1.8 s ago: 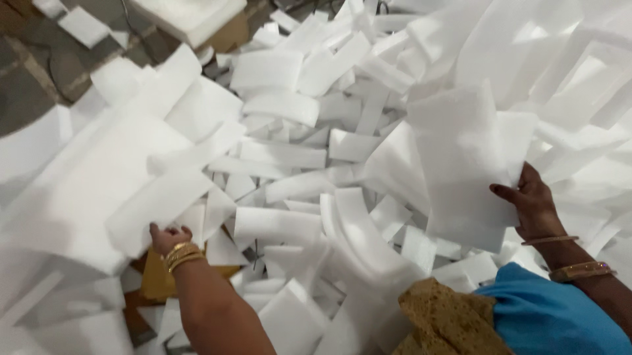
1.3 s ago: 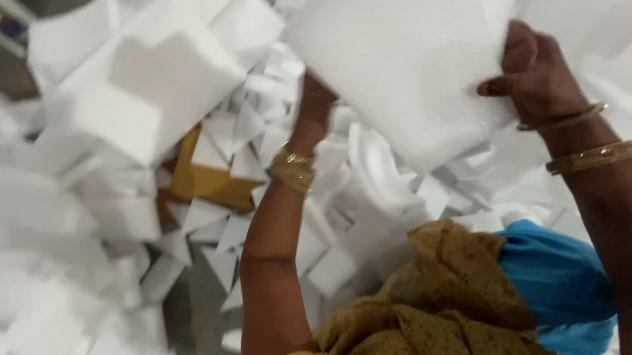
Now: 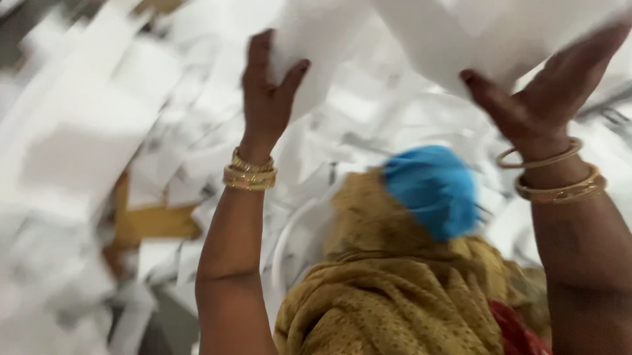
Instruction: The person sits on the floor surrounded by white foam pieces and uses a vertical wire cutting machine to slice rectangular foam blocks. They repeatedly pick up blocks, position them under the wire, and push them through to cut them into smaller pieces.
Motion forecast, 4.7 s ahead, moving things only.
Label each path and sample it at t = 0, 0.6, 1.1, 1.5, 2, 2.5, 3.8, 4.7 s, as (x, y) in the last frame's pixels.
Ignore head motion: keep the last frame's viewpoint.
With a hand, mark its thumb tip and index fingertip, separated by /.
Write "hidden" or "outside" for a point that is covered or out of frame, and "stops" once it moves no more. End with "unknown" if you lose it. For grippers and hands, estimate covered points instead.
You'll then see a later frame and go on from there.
wide white foam sheet: (474, 35) (615, 179) (603, 309) outside stops
rectangular white foam sheet: hidden (562, 204) (562, 286) outside stops
white foam strip: (311, 54) (519, 243) hidden hidden hidden hidden (618, 277) (604, 281)
curved white foam strip: hidden hidden hidden (506, 206) (506, 206) (561, 150) (601, 238) (601, 244)
left hand: (302, 72)/(279, 45) (499, 192)/(484, 176) (530, 255)/(526, 239) (524, 210)/(512, 195) (514, 199)/(509, 179) (563, 138)/(551, 123) (608, 220)/(611, 185) (612, 211)/(611, 183)
right hand: (469, 78)/(588, 6) (589, 263)/outside (627, 336)/outside (500, 234)/(519, 228) (516, 261)/(533, 232) (525, 224)/(542, 197) outside outside/(609, 229)

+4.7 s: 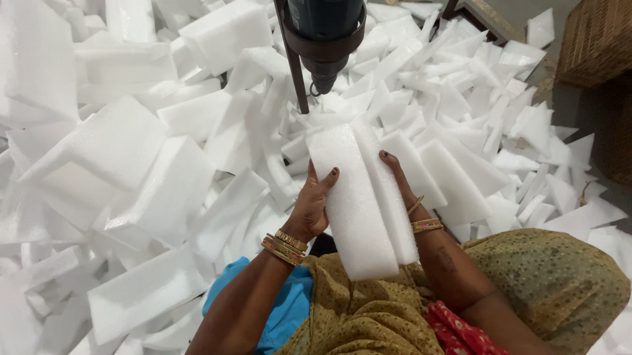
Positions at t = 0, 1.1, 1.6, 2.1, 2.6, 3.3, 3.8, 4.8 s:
white foam strip: (388, 194) (383, 195) (378, 186) (357, 130) (374, 169) (359, 208) (252, 170) (348, 237)
curved white foam strip: (353, 202) (347, 202) (342, 196) (313, 125) (333, 176) (320, 211) (238, 190) (304, 243)
left hand: (338, 171)/(325, 147) (338, 177)/(310, 147) (330, 164)/(310, 144) (292, 97)/(282, 83) (320, 148)/(296, 129) (310, 183)/(286, 156) (218, 176)/(197, 170) (292, 179)/(291, 158)
right hand: (380, 155)/(360, 157) (373, 158)/(353, 160) (366, 143)/(346, 150) (338, 68)/(314, 75) (358, 124)/(338, 127) (339, 170)/(332, 137) (335, 168)/(321, 154) (362, 172)/(351, 158)

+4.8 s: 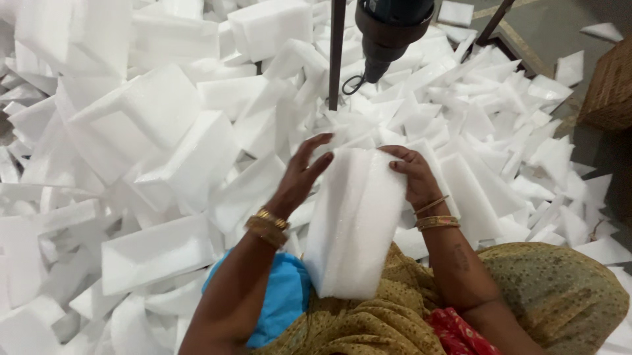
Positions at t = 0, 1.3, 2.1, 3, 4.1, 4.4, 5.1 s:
rectangular white foam sheet: (434, 182) (434, 182) (434, 182) (434, 182) (434, 182) (434, 182) (418, 176)
white foam strip: (367, 223) (348, 209) (366, 171) (368, 151) (349, 197) (344, 205) (349, 203)
curved white foam strip: (329, 219) (312, 218) (337, 177) hidden (316, 214) (312, 216) (326, 209)
left hand: (330, 155)/(329, 138) (333, 137)/(336, 153) (335, 103)/(341, 116) (341, 88)/(347, 102) (328, 137)/(315, 116) (317, 119)/(309, 101) (339, 143)/(332, 147)
right hand: (391, 163)/(381, 149) (360, 184)/(358, 165) (373, 158)/(373, 144) (374, 145)/(369, 130) (350, 160)/(349, 146) (345, 173)/(338, 161) (416, 152)/(435, 144)

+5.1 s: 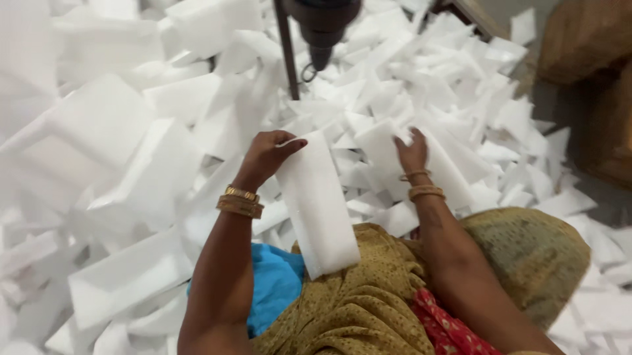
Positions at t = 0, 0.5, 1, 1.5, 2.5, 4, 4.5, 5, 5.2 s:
rectangular white foam sheet: (393, 161) (385, 156) (354, 185) (368, 212) (370, 210) (367, 152) (354, 196) (336, 210) (293, 175)
white foam strip: (323, 202) (314, 179) (323, 198) (340, 222) (343, 220) (338, 171) (328, 207) (313, 218) (286, 181)
curved white foam strip: (299, 212) (291, 199) (300, 214) (308, 232) (313, 228) hidden hidden hidden hidden
left hand: (304, 142)/(298, 146) (283, 123)/(277, 136) (293, 131)/(280, 150) (313, 159)/(308, 159) (320, 163)/(321, 150) (307, 101)/(312, 93) (303, 145)/(305, 136) (283, 150)/(283, 142) (238, 138)/(237, 132)
right hand: (389, 136)/(408, 125) (385, 155)/(401, 151) (359, 170)/(358, 149) (355, 173)/(346, 159) (357, 159)/(344, 144) (351, 102)/(334, 91) (334, 149)/(329, 118) (324, 154)/(316, 128) (365, 136)/(348, 124)

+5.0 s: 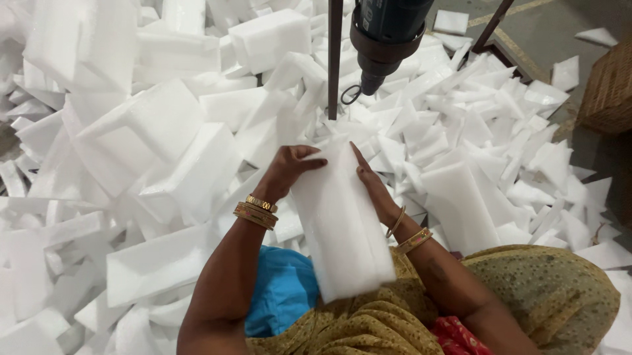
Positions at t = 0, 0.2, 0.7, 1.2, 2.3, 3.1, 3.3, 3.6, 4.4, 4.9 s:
rectangular white foam sheet: (367, 217) (330, 181) (345, 169) (357, 197) (334, 217) (341, 209) (344, 200) (359, 185) (376, 164) (363, 210)
white foam strip: (341, 225) (317, 189) (348, 187) hidden hidden hidden hidden hidden hidden hidden
left hand: (321, 160)/(320, 153) (281, 145)/(279, 140) (301, 179)/(304, 178) (302, 159)/(301, 155) (339, 123)/(349, 146) (351, 148)/(345, 138) (348, 137)/(343, 130) (354, 122)/(349, 115) (368, 92)/(366, 97) (349, 131)/(348, 137)
right hand: (358, 167)/(352, 143) (397, 155)/(381, 144) (400, 159)/(401, 154) (407, 148)/(413, 149) (359, 185)/(362, 159) (363, 187)/(376, 154) (366, 179)/(376, 143) (377, 152)/(377, 128) (390, 112)/(387, 97) (374, 168)/(376, 147)

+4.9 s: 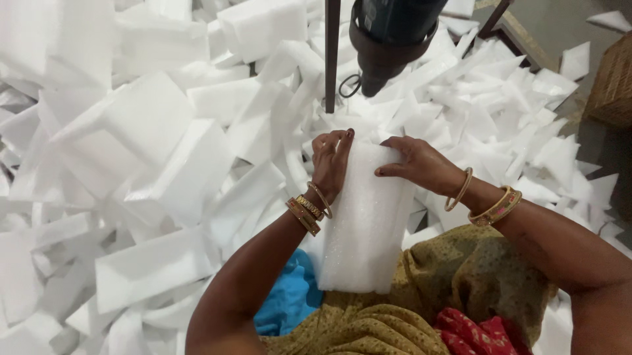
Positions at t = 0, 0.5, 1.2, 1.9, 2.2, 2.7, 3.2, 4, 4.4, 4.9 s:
rectangular white foam sheet: (365, 217) (353, 227) (375, 229) (423, 160) (421, 183) (400, 188) (427, 200) (442, 191) (441, 195) (431, 192)
white foam strip: hidden hidden hidden (396, 194) (388, 212) (369, 201) (388, 186) (391, 178) (388, 183) (382, 184)
curved white foam strip: hidden hidden hidden (366, 172) (355, 185) (341, 189) (359, 197) (360, 190) (352, 191) (351, 187)
left hand: (350, 133)/(349, 137) (344, 130)/(337, 129) (361, 145)/(360, 130) (339, 141)/(341, 140) (342, 134)/(354, 138) (347, 175)/(346, 134) (368, 193)/(351, 131) (373, 190)/(350, 123) (360, 188)/(343, 132) (361, 182)/(344, 141)
right hand: (377, 174)/(380, 150) (367, 186)/(369, 159) (393, 174)/(393, 162) (408, 215)/(410, 195) (419, 248)/(412, 241) (421, 244)/(423, 204) (424, 184)/(440, 145) (453, 176)/(451, 140) (449, 173)/(447, 140) (437, 170)/(436, 149)

